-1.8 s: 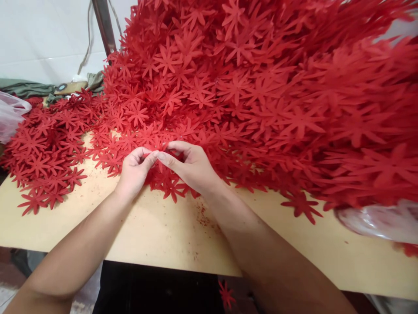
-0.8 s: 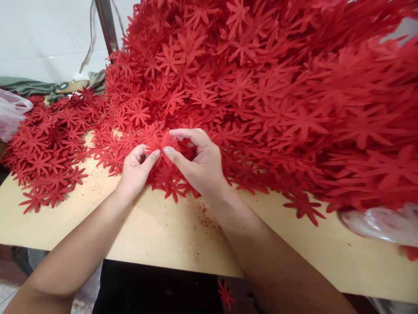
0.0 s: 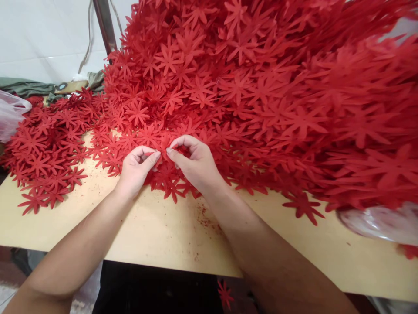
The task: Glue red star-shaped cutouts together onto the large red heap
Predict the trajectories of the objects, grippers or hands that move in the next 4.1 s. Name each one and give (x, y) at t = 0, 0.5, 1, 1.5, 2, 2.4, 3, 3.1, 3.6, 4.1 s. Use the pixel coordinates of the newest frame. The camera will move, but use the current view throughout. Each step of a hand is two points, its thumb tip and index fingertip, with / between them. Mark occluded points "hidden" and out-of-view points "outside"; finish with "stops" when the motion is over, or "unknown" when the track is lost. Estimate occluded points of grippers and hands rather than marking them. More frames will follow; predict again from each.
small stack of red star-shaped cutouts: (162, 152) (160, 152) (158, 148) (160, 154) (163, 151) (161, 152) (155, 147) (152, 144) (158, 151) (143, 140)
left hand: (166, 154)/(156, 156) (167, 155)/(158, 156) (165, 154)/(158, 146) (167, 155)/(157, 151) (165, 153)/(160, 153) (168, 157)/(161, 158) (155, 149)/(147, 152) (156, 149)/(147, 152) (156, 155)/(151, 157) (140, 141)/(130, 135)
right hand: (166, 150)/(171, 151) (165, 152)/(169, 153) (161, 151)/(163, 138) (155, 159)/(170, 157) (158, 153)/(168, 156) (162, 152)/(173, 162) (164, 149)/(166, 145) (161, 151)/(165, 146) (159, 152)/(168, 155) (174, 146)/(173, 135)

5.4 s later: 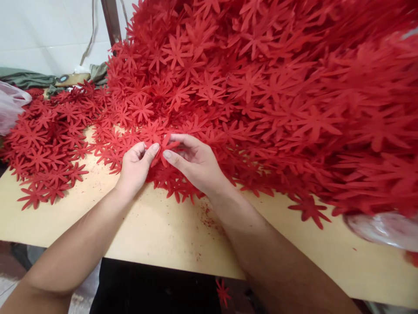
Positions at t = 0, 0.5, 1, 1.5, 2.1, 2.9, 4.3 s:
small stack of red star-shaped cutouts: (161, 147) (167, 146) (157, 142) (161, 146) (152, 138) (159, 142) (171, 141)
left hand: (164, 143)/(156, 156) (164, 147)/(161, 154) (161, 144)/(151, 147) (162, 145)/(152, 147) (147, 136)/(139, 143) (159, 144)/(150, 147) (169, 149)/(166, 147)
right hand: (162, 152)/(164, 141) (167, 143)/(184, 159) (168, 150)/(174, 152) (162, 152)/(170, 151) (173, 144)/(183, 143) (183, 131)/(192, 138) (169, 143)/(175, 154)

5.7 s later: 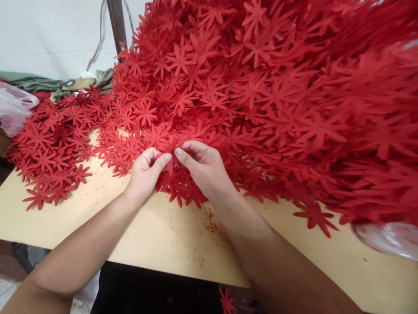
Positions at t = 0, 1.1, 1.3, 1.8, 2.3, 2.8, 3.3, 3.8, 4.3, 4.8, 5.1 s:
small stack of red star-shaped cutouts: (170, 153) (171, 155) (159, 148) (166, 155) (170, 153) (167, 151) (164, 154) (168, 149) (167, 149) (163, 148) (165, 152)
left hand: (176, 153)/(161, 164) (173, 154)/(165, 158) (161, 146)/(153, 153) (168, 155)/(164, 158) (176, 155)/(168, 158) (173, 157)/(165, 161) (175, 153)/(162, 162) (174, 154)/(165, 158) (172, 152)/(162, 155) (169, 150)/(156, 154) (171, 151)/(155, 156)
right hand: (170, 152)/(178, 158) (179, 146)/(185, 162) (196, 132)/(201, 149) (163, 160)/(165, 158) (170, 157)/(176, 157) (167, 159)/(169, 145) (168, 158)/(170, 154) (185, 144)/(192, 144) (201, 139)/(212, 135) (180, 151)/(188, 127) (173, 154)/(171, 155)

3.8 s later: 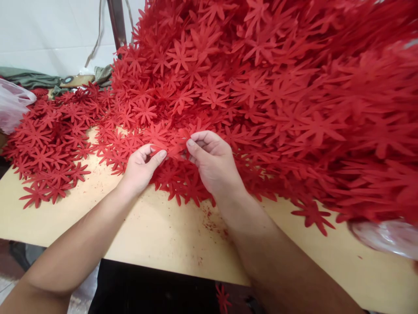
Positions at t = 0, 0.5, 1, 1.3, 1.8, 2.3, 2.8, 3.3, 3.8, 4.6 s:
small stack of red star-shaped cutouts: hidden hidden hidden hidden hidden hidden hidden (63, 108) (160, 131) (181, 149)
left hand: (173, 152)/(164, 156) (172, 150)/(161, 153) (169, 148)/(155, 152) (170, 149)/(154, 154) (177, 154)/(160, 153) (164, 162)/(169, 145) (90, 135)/(79, 129) (66, 118)/(58, 101) (166, 115)/(168, 133) (175, 124)/(203, 131)
right hand: (184, 142)/(192, 142) (201, 137)/(212, 133) (180, 149)/(187, 124) (172, 152)/(170, 153) (172, 155)/(169, 150) (206, 134)/(224, 110) (195, 142)/(188, 142) (193, 144)/(185, 144) (195, 140)/(190, 138) unknown

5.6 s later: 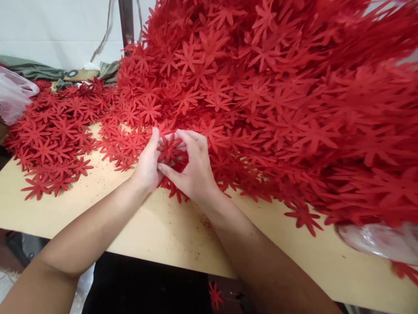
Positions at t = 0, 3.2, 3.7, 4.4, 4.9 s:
small stack of red star-shaped cutouts: (169, 149) (175, 151) (180, 150) (191, 140) (188, 143)
left hand: (155, 125)/(183, 132) (177, 143)/(185, 142) (176, 140)/(188, 138) (189, 150)/(187, 147) (183, 147)/(180, 148)
right hand: (159, 166)/(175, 131) (305, 176)/(286, 169) (181, 144)/(183, 145) (196, 137)/(200, 134) (194, 140)/(194, 150)

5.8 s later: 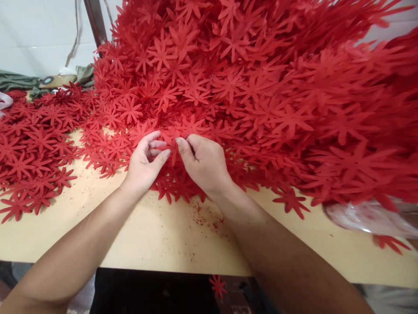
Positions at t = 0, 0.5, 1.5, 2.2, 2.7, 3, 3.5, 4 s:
small stack of red star-shaped cutouts: (172, 145) (174, 146) (175, 148) (172, 151) (164, 148) (142, 145) (148, 145) (158, 155)
single red star-shaped cutout: hidden hidden hidden hidden hidden (157, 158) (173, 138) (172, 146)
left hand: (172, 151)/(164, 135) (181, 163)/(174, 118) (173, 160)/(176, 137) (168, 164)/(176, 139) (167, 144)/(168, 152) (138, 130)/(143, 134) (156, 130)/(145, 140) (168, 149)/(160, 149)
right hand: (177, 139)/(194, 155) (175, 137)/(193, 155) (172, 141)/(177, 154) (173, 152)/(175, 156) (167, 151)/(171, 159) (162, 158)/(168, 167) (175, 143)/(178, 145) (174, 145)/(171, 146)

